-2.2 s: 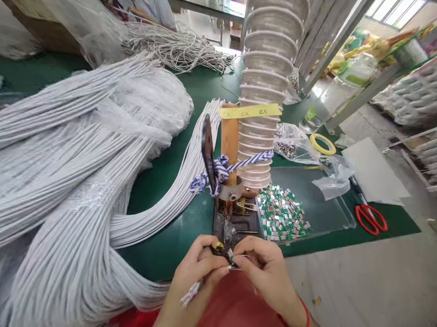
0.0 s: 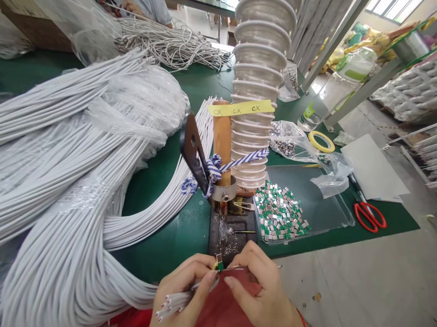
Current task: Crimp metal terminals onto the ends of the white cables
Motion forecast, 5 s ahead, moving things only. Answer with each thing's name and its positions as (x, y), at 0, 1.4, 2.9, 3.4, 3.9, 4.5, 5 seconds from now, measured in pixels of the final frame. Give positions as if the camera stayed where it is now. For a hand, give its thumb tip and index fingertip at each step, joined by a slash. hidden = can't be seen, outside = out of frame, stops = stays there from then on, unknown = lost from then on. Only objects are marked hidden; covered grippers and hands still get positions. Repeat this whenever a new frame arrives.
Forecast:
bunch of white cables: (175, 304) outside hidden hidden hidden outside outside
small green and metal connector: (219, 263) outside hidden hidden hidden hidden hidden
left hand: (214, 272)/(213, 295) (194, 311)/outside unknown
right hand: (230, 276)/(227, 277) (315, 306)/outside outside outside outside outside outside

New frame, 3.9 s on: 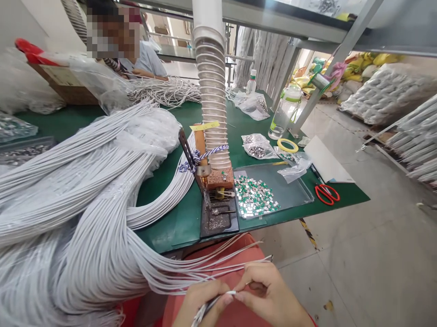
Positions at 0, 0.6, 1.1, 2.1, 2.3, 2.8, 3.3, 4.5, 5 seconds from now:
bunch of white cables: hidden (201, 303) (196, 301) (187, 290) (182, 282) (182, 264) (184, 256) (182, 243) (183, 244)
small green and metal connector: hidden hidden hidden hidden (268, 202) (217, 242) (214, 234) (210, 224) (211, 228)
right hand: (231, 294)/(235, 301) (244, 297)/(245, 303) (243, 286)/(238, 295) (267, 202)/(268, 206) (269, 202)/(271, 206) (220, 245)/(215, 244) (218, 236)/(212, 237) (215, 220)/(215, 225) (218, 223)/(220, 228)

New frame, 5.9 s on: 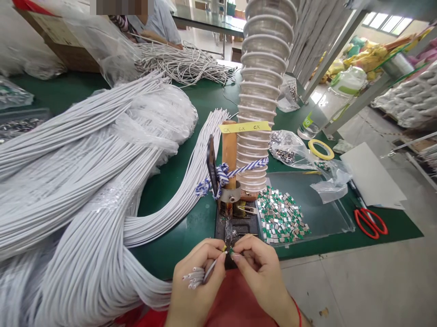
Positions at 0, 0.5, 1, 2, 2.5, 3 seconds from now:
bunch of white cables: (197, 276) (194, 279) (194, 283) (197, 278) (192, 271) (189, 269)
left hand: (220, 255)/(223, 270) (220, 254)/(223, 269) (221, 259)/(222, 276) (226, 259)/(227, 281) (221, 254)/(220, 274) (221, 251)/(220, 271)
right hand: (234, 255)/(233, 260) (235, 255)/(232, 263) (234, 261)/(233, 268) (239, 261)/(245, 263) (235, 253)/(234, 260) (235, 251)/(236, 260)

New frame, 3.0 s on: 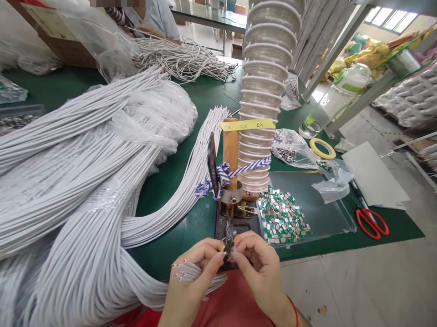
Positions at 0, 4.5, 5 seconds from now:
right hand: (236, 253)/(236, 261) (248, 285)/(251, 302) (253, 303)/(236, 317)

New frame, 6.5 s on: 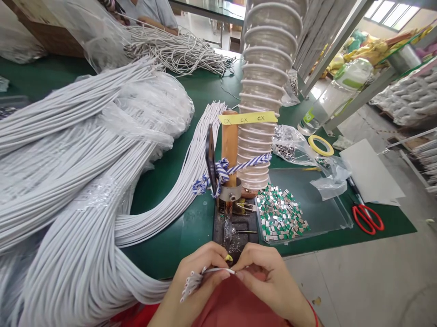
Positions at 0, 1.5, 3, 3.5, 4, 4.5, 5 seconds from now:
small green and metal connector: hidden (235, 263) (231, 255) stops
left hand: (228, 266)/(227, 279) (226, 263)/(228, 275) (220, 253)/(225, 267) (221, 251)/(225, 264) (219, 253)/(225, 266) (218, 254)/(224, 264) (220, 255)/(223, 270)
right hand: (234, 270)/(229, 281) (243, 262)/(238, 271) (247, 247)/(244, 256) (237, 249)/(236, 258) (236, 249)/(235, 257) (235, 249)/(234, 258) (232, 257)/(233, 257)

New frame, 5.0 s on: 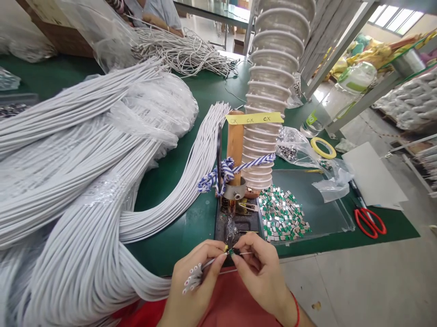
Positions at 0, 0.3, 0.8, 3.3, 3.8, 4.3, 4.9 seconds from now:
bunch of white cables: (193, 277) (193, 278) (197, 279) hidden hidden (202, 309) (193, 282)
right hand: (233, 256)/(234, 255) (234, 250)/(232, 260) (244, 251)/(251, 258) (307, 297)/(309, 298) (229, 315)/(231, 322) (233, 287)/(238, 297) (236, 273)/(235, 288)

